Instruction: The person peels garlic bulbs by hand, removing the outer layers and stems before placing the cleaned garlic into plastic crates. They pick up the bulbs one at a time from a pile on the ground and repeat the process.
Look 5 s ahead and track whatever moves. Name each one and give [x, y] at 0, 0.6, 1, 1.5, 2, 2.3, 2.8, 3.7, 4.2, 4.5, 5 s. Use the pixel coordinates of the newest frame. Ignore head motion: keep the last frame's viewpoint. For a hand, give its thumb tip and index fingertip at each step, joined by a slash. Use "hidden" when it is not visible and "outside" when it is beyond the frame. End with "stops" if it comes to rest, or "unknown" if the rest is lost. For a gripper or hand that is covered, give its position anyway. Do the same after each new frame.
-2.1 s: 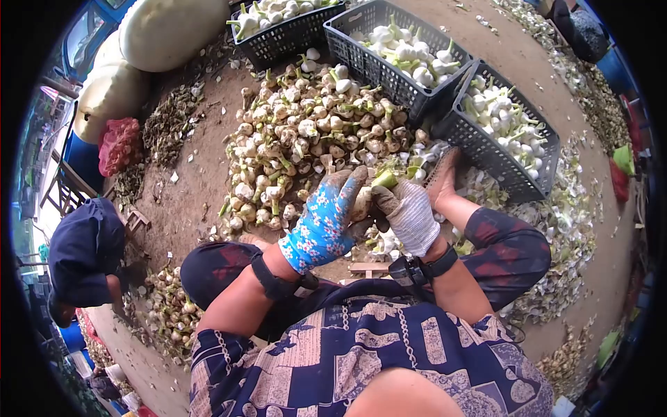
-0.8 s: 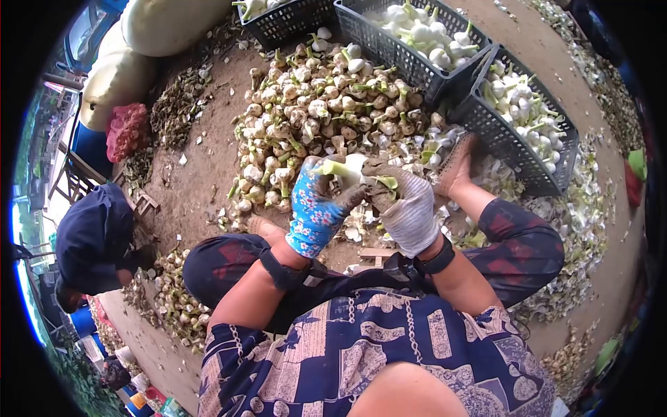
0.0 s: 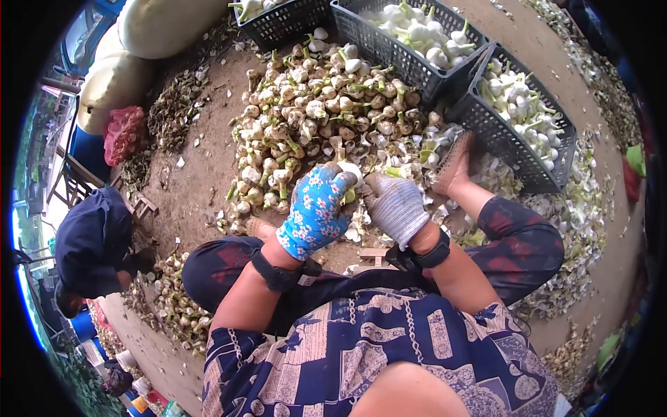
garlic bulb with green stem: [349, 174] [346, 201] [343, 201] [338, 169] [371, 163] hidden hidden hidden hidden hidden hidden
large garlic bulb with green stem: hidden hidden hidden hidden hidden hidden hidden [243, 203] [289, 175] [351, 134] [422, 214]
left hand: [348, 198]/[354, 179] [305, 184]/[329, 171] [323, 161]/[332, 175] [301, 150]/[319, 153] [326, 166]/[337, 164] [239, 199]/[220, 206] [240, 205]/[233, 208] [219, 255]/[226, 265] [254, 179]/[250, 186] [275, 159]/[268, 166] [275, 171]/[270, 161]
right hand: [368, 192]/[367, 187] [391, 223]/[398, 219] [383, 209]/[366, 184] [393, 212]/[393, 201] [371, 170]/[359, 140] [409, 81]/[407, 62] [333, 172]/[331, 166] [307, 182]/[299, 176] [295, 181]/[288, 177] [353, 146]/[354, 130] [456, 202]/[450, 160]

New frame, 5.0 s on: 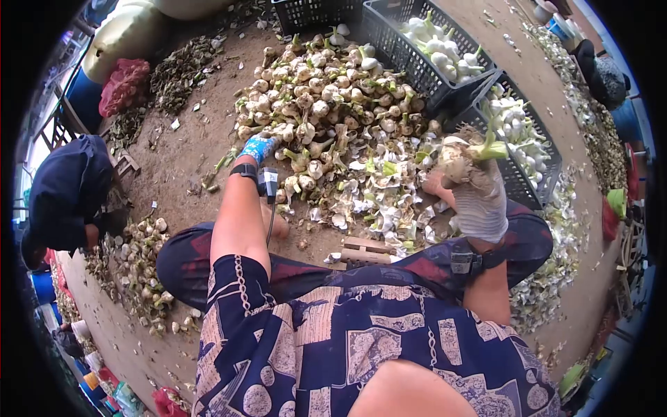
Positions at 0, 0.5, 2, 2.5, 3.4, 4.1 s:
large garlic bulb with green stem: [456, 160] [515, 250] [348, 78] [282, 100] [336, 101] [333, 105]
left hand: [278, 142]/[273, 133] [256, 154]/[256, 152] [359, 98]/[351, 72] [303, 122]/[287, 77] [319, 84]/[353, 101] [320, 82]/[347, 93]
right hand: [472, 170]/[467, 139] [518, 231]/[502, 190] [365, 82]/[358, 74] [314, 108]/[309, 100] [375, 103]/[359, 111] [419, 131]/[421, 127]

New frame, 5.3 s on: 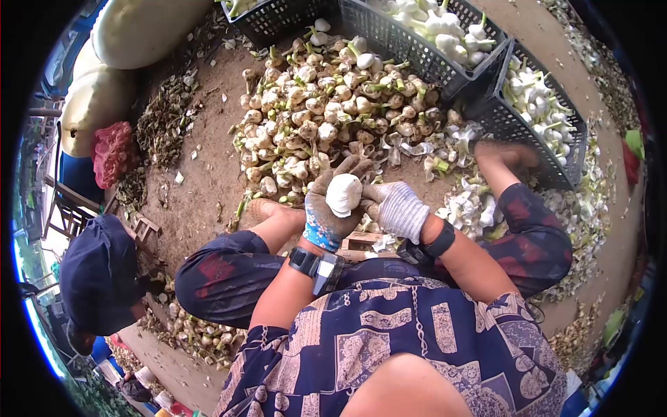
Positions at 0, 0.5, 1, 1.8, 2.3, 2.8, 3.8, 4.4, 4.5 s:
large garlic bulb with green stem: [343, 194] [349, 186] [349, 180] hidden hidden hidden hidden hidden hidden
small garlic bulb with green stem: hidden hidden hidden [339, 193] [384, 193] [368, 187] [365, 185] [365, 195] [347, 187]
left hand: [336, 173]/[355, 156] [332, 171]/[347, 169] [322, 159]/[334, 148] [344, 197]/[343, 186] [390, 211]/[383, 166] [349, 161]/[385, 181] [362, 173]/[364, 162] [358, 173]/[367, 156] [334, 163]/[356, 144]
right hand: [372, 210]/[366, 186] [365, 184]/[359, 173] [357, 187]/[345, 149] [382, 189]/[385, 172] [390, 180]/[385, 177] [394, 195]/[387, 197] [372, 198]/[382, 188] [380, 191]/[384, 189] [386, 218]/[387, 218]

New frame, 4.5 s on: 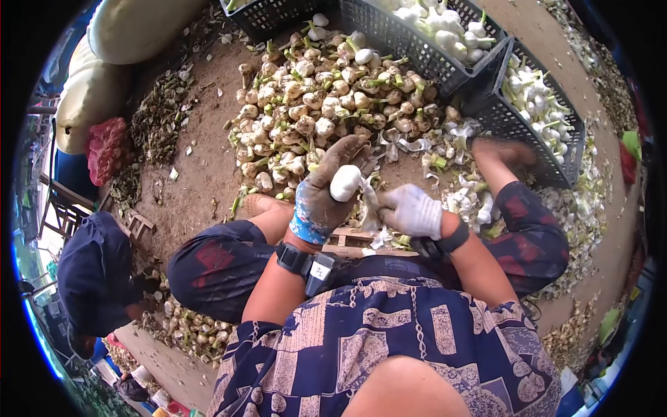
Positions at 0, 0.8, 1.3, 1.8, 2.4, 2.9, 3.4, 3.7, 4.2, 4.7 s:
small garlic bulb with green stem: [346, 182] [335, 174] [350, 185] [351, 182] hidden hidden hidden hidden hidden hidden
small garlic bulb with green stem: hidden hidden hidden hidden [331, 207] [348, 172] [353, 179] [371, 182] [366, 178] [365, 177]
left hand: [334, 157]/[355, 138] [314, 156]/[335, 156] [349, 174]/[372, 176] [339, 168]/[359, 173] [343, 213]/[324, 208] [346, 173]/[350, 167] [363, 194]/[352, 152] [372, 197]/[374, 156] [376, 194]/[370, 154] [368, 180]/[367, 157]
right hand: [386, 214]/[386, 214] [396, 195]/[393, 183] [356, 192]/[359, 183] [387, 188]/[385, 159] [509, 126]/[501, 111] [379, 196]/[375, 167] [373, 166]/[372, 157] [376, 173]/[374, 169] [386, 180]/[383, 174] [385, 179]/[375, 180]

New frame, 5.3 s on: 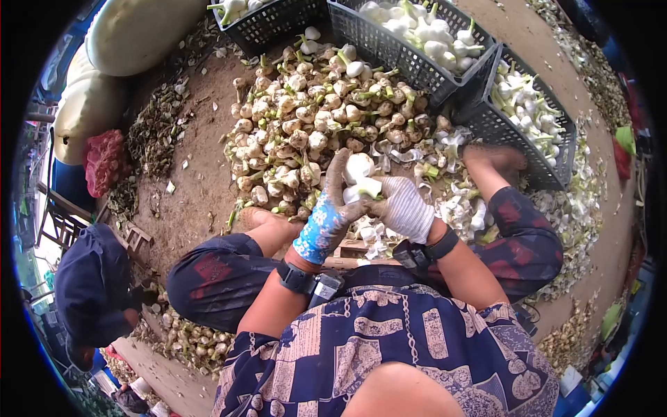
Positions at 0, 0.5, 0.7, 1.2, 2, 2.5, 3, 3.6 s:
small garlic bulb with green stem: [359, 169] [346, 191] [341, 190] [346, 191] [296, 184] [301, 189] hidden hidden
garlic bulb with thick green stem: hidden hidden hidden hidden hidden hidden [349, 178] [364, 207]
left hand: [360, 193]/[352, 155] [332, 170]/[352, 168] [332, 175]/[343, 170] [333, 175]/[339, 165] [276, 169]/[300, 165] [292, 165]/[298, 162] [353, 189]/[342, 161] [371, 224]/[362, 176]
right hand: [356, 208]/[351, 195] [397, 197]/[401, 177] [341, 200]/[358, 195] [354, 184]/[363, 183] [361, 238]/[347, 223] [333, 209]/[331, 208] [363, 184]/[354, 157] [373, 204]/[369, 190]

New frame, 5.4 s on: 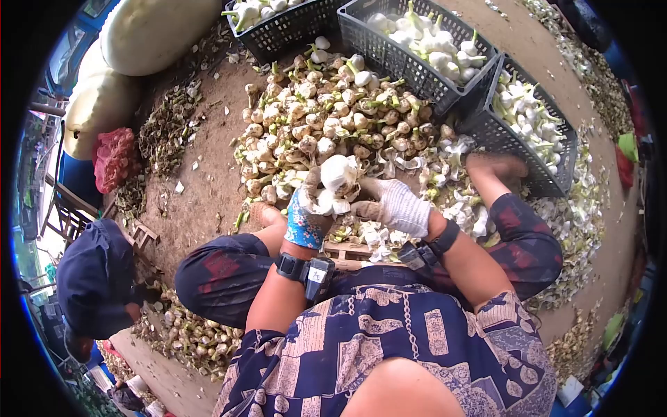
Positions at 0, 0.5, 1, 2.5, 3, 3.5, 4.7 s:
small garlic bulb with green stem: [325, 203] [326, 198] [333, 179] hidden hidden hidden hidden
peeled white garlic bulb: [363, 78] [363, 78] [363, 78] [382, 17] hidden hidden hidden
left hand: [329, 181]/[336, 164] [322, 170]/[329, 170] [314, 150]/[329, 147] outside [323, 50]/[317, 37] [319, 53]/[318, 50] [207, 18]/[206, 15]
right hand: [356, 204]/[360, 189] [388, 205]/[384, 172] [376, 130]/[375, 84] [402, 29]/[395, 12] [361, 68]/[351, 49] [356, 65]/[350, 59] [320, 6]/outside

